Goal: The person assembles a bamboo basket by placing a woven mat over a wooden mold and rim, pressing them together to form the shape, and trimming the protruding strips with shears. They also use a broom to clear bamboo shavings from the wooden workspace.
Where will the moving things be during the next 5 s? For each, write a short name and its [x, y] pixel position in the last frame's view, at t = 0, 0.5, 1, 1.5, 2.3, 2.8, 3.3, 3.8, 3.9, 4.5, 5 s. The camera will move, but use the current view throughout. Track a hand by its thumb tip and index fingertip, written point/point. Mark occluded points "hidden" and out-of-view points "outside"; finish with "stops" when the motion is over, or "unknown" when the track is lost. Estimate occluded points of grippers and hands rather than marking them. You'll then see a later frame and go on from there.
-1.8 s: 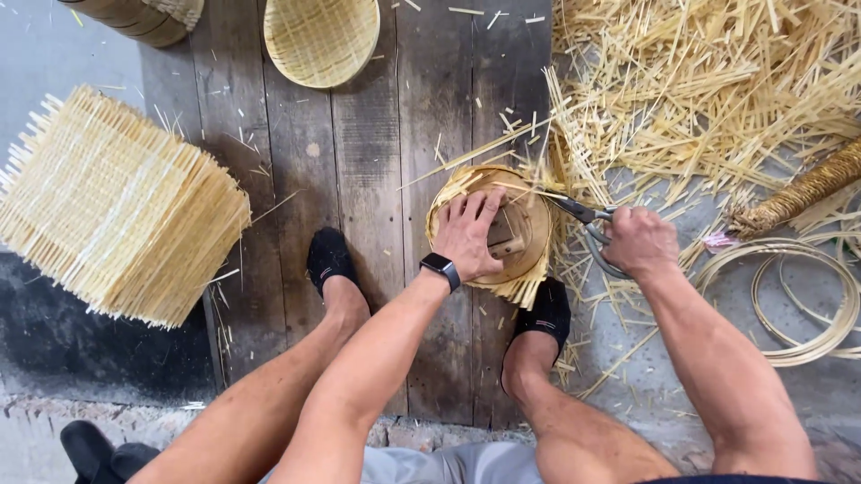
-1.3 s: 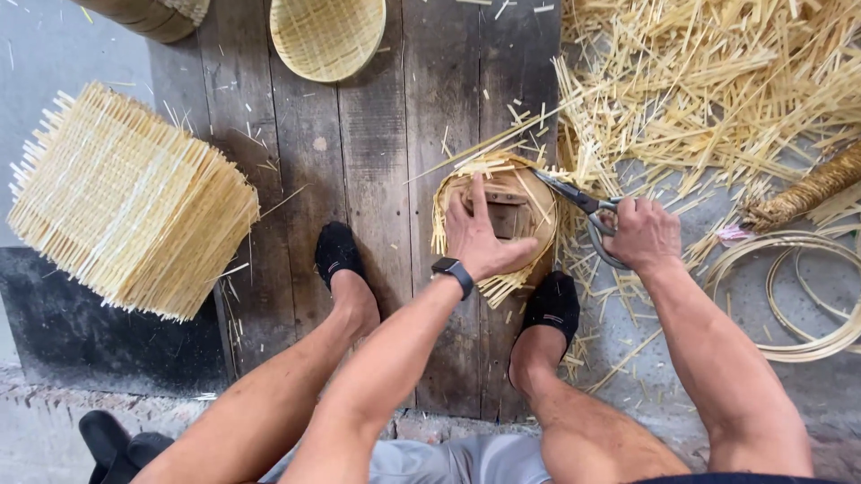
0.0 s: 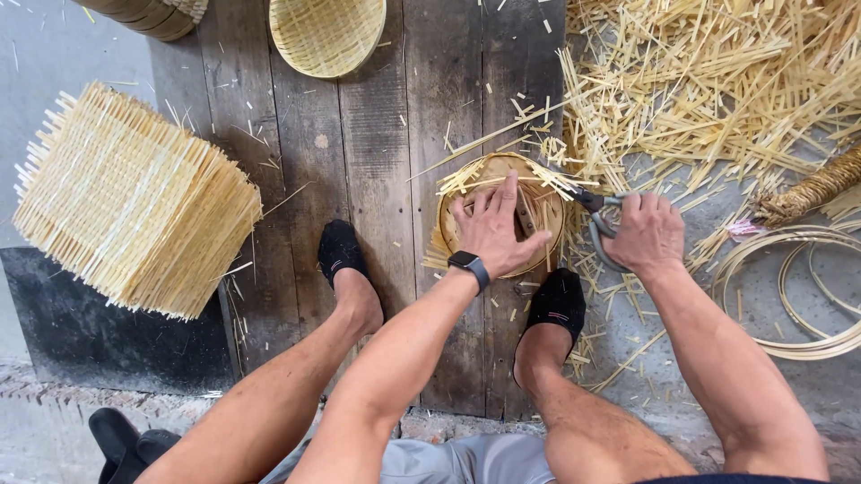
metal shears: [596, 207] [581, 201] [578, 202] [581, 199] [581, 204] [577, 199] [581, 205] [588, 205] [615, 182] [679, 165] [679, 165]
round wooden mold: [503, 215] [504, 217] [503, 219] [506, 217] [497, 216] [503, 218] [499, 221] [499, 229] [499, 228] [510, 237] [510, 237]
round woven bamboo basket: [502, 216] [503, 217] [502, 219] [505, 217] [495, 216] [503, 218] [499, 221] [499, 229] [499, 228] [510, 237] [510, 237]
left hand: [540, 238]/[512, 165] [528, 256]/[541, 193] [516, 262]/[539, 208] [525, 252]/[515, 174] [511, 241]/[493, 174] [496, 245]/[526, 190] [493, 257]/[532, 220] [489, 270]/[531, 243] [494, 268]/[536, 241] [516, 174]/[508, 179] [462, 193]/[455, 189]
right hand: [600, 220]/[632, 208] [597, 219]/[628, 197] [596, 217]/[618, 198] [593, 218]/[625, 200] [589, 224]/[624, 205] [588, 214]/[621, 198] [586, 219]/[621, 208] [599, 211]/[624, 208] [618, 203]/[643, 207] [555, 229]/[564, 225] [559, 246]/[564, 244]

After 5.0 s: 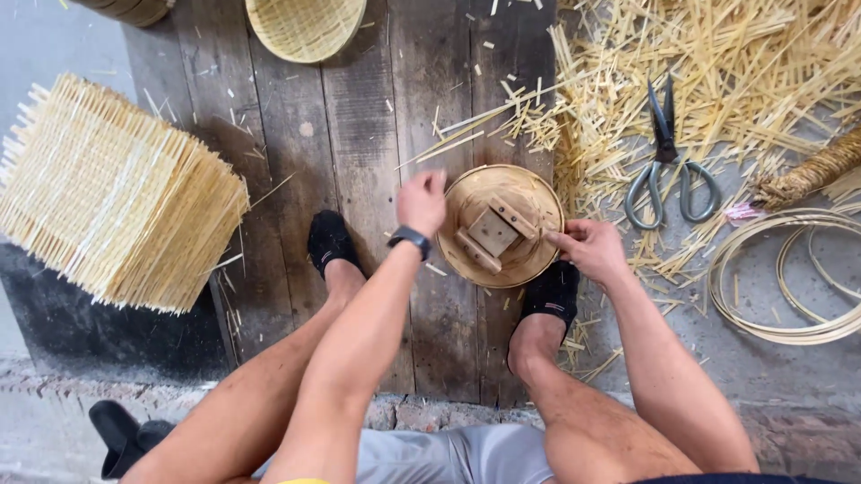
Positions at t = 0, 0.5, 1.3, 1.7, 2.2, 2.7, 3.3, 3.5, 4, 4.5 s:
round wooden mold: [500, 226] [507, 227] [520, 195] [527, 209] [604, 207] [647, 203] [633, 202] [633, 201] [633, 192] [476, 189]
round woven bamboo basket: [500, 226] [506, 227] [498, 192] [512, 194] [469, 191] [451, 197] outside outside outside outside
left hand: [450, 182]/[443, 178] [446, 214]/[446, 211] [478, 230]/[469, 194] [481, 230]/[483, 199] [409, 170]/[423, 177] [512, 234]/[499, 201] [323, 69]/[327, 47] [325, 69]/[329, 49] [345, 69]/[333, 42] [412, 175]/[407, 166]
right hand: [550, 234]/[555, 231] [561, 229]/[558, 227] [529, 228]/[569, 182] [545, 217]/[512, 218] [641, 221]/[603, 206] [618, 222]/[710, 190] [610, 231]/[691, 188] [610, 232]/[691, 188] [612, 215]/[677, 186] [538, 194]/[535, 178]

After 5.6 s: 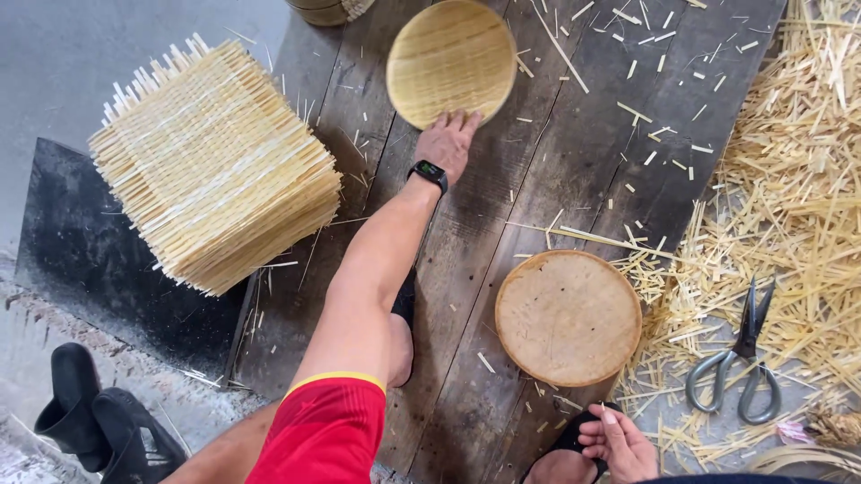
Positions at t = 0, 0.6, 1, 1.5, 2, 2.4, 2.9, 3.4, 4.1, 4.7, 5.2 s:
woven bamboo mat: [209, 151] [209, 151] [212, 159] [174, 87] [595, 327] [580, 312] [589, 311] [602, 291] [613, 354] stops
thin bamboo hoop: hidden hidden hidden hidden outside outside outside outside outside outside [782, 482]
left hand: [458, 138]/[477, 110] [310, 207]/[282, 157] [257, 218]/[229, 177] [165, 134]/[171, 113] [550, 403]/[573, 379] [507, 288]/[502, 277] [540, 347]/[599, 319] [548, 357]/[607, 315] [827, 397]/[834, 381] [663, 344]/[641, 426] [559, 270]/[588, 291]
right hand: [608, 416]/[593, 408] [606, 406]/[594, 400] [612, 401]/[601, 396] [628, 397]/[614, 391] [652, 360]/[656, 346] [638, 353]/[648, 342] [642, 348]/[646, 341] [766, 476]/outside outside [655, 461]/[667, 470] outside/[858, 399]

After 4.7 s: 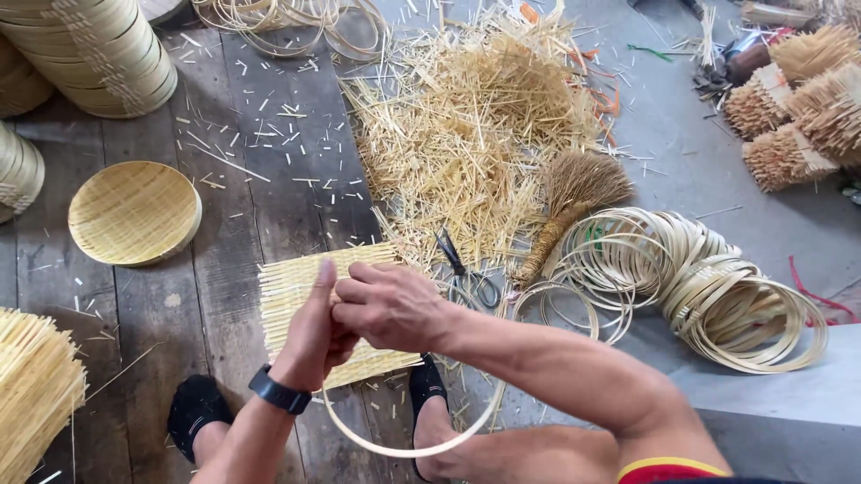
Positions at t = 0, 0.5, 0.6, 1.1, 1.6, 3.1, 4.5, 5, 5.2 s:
metal shears: [460, 272] [460, 272] [460, 272] [460, 272] [460, 272] [460, 272] [460, 272] [460, 272] [467, 289]
round wooden mold: hidden hidden hidden hidden hidden hidden hidden [358, 265] [349, 333]
woven bamboo mat: [336, 317] [336, 317] [336, 317] [336, 317] [336, 317] [336, 317] [352, 300] [362, 269] [361, 320]
thin bamboo hoop: [410, 366] [330, 256] [339, 262] [340, 292] [354, 307] [346, 315] [356, 309] [362, 274] [356, 324]
left hand: [318, 264]/[344, 314] [249, 268]/[277, 270] [257, 267]/[279, 273] [278, 262]/[283, 284] [309, 319]/[302, 314] [307, 311]/[297, 307] [348, 263]/[346, 272] [362, 306]/[356, 286] [346, 380]/[354, 362]
right hand: [348, 318]/[352, 317] [426, 223]/[407, 234] [436, 227]/[418, 249] [416, 259]/[413, 277] [408, 294]/[410, 286] [390, 305]/[397, 289] [372, 261]/[376, 272] [512, 280]/[521, 285] [482, 316]/[489, 305]

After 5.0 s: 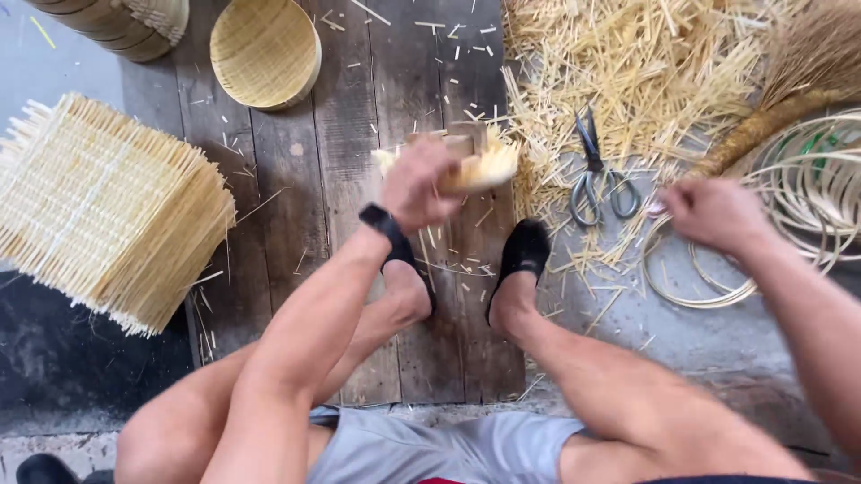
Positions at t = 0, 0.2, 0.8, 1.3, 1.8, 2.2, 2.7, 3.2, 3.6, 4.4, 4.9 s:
metal shears: [596, 168] [587, 196] [607, 212] [522, 213] [525, 205] [538, 200] [538, 193] [537, 195] [533, 191] [535, 192] [526, 196]
round wooden mold: [457, 145] [439, 219] [448, 197] [442, 199] [456, 207] [462, 210] [460, 202] [463, 209] [461, 214] [455, 209] [454, 212]
woven bamboo mat: [455, 167] [439, 220] [445, 199] [440, 201] [453, 210] [458, 215] [455, 208] [458, 212] [458, 216] stops
thin bamboo hoop: [455, 169] [438, 222] [447, 197] [441, 200] [454, 207] [459, 212] [457, 204] [460, 209] [460, 213] stops
left hand: [451, 201]/[448, 176] [424, 271]/[434, 256] [467, 217]/[423, 161] [464, 221]/[427, 163] [472, 233]/[449, 170] [467, 244]/[478, 179] [479, 229]/[448, 165] [461, 234]/[466, 168] [449, 235]/[482, 182] [471, 238]/[441, 171] [472, 247]/[461, 172]
right hand: [653, 200]/[664, 208] [594, 231]/[607, 219] [576, 247]/[586, 247] [501, 248]/[512, 255] [537, 225]/[553, 220] [546, 217]/[562, 214] [545, 220]/[561, 206] [537, 221]/[560, 206] [537, 216]/[560, 205] [539, 217]/[559, 213] [537, 219]/[549, 209]

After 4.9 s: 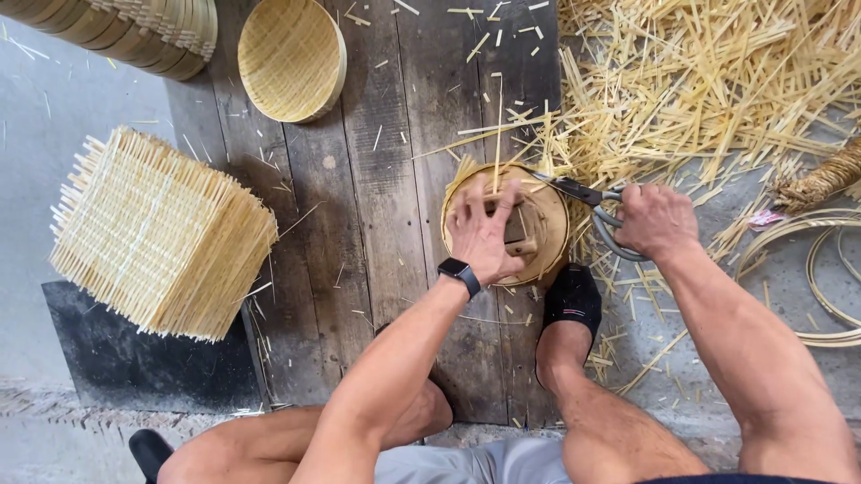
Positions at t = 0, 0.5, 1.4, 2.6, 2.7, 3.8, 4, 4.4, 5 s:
metal shears: [596, 200] [599, 207] [608, 208] [593, 205] [600, 204] [674, 280] [732, 106] [651, 145] [639, 142]
left hand: [529, 260]/[512, 179] [547, 245]/[499, 177] [530, 259]/[519, 182] [536, 248]/[525, 186] [534, 253]/[531, 194] [486, 187]/[469, 166] [487, 187]/[468, 163] [508, 175]/[501, 177] [520, 162]/[518, 161]
right hand: [617, 216]/[633, 203] [612, 224]/[639, 213] [624, 219]/[646, 211] [608, 212]/[628, 198] [610, 214]/[637, 194] [673, 289]/[686, 278] [729, 133]/[769, 136] [614, 203]/[637, 190] [569, 222]/[589, 210]

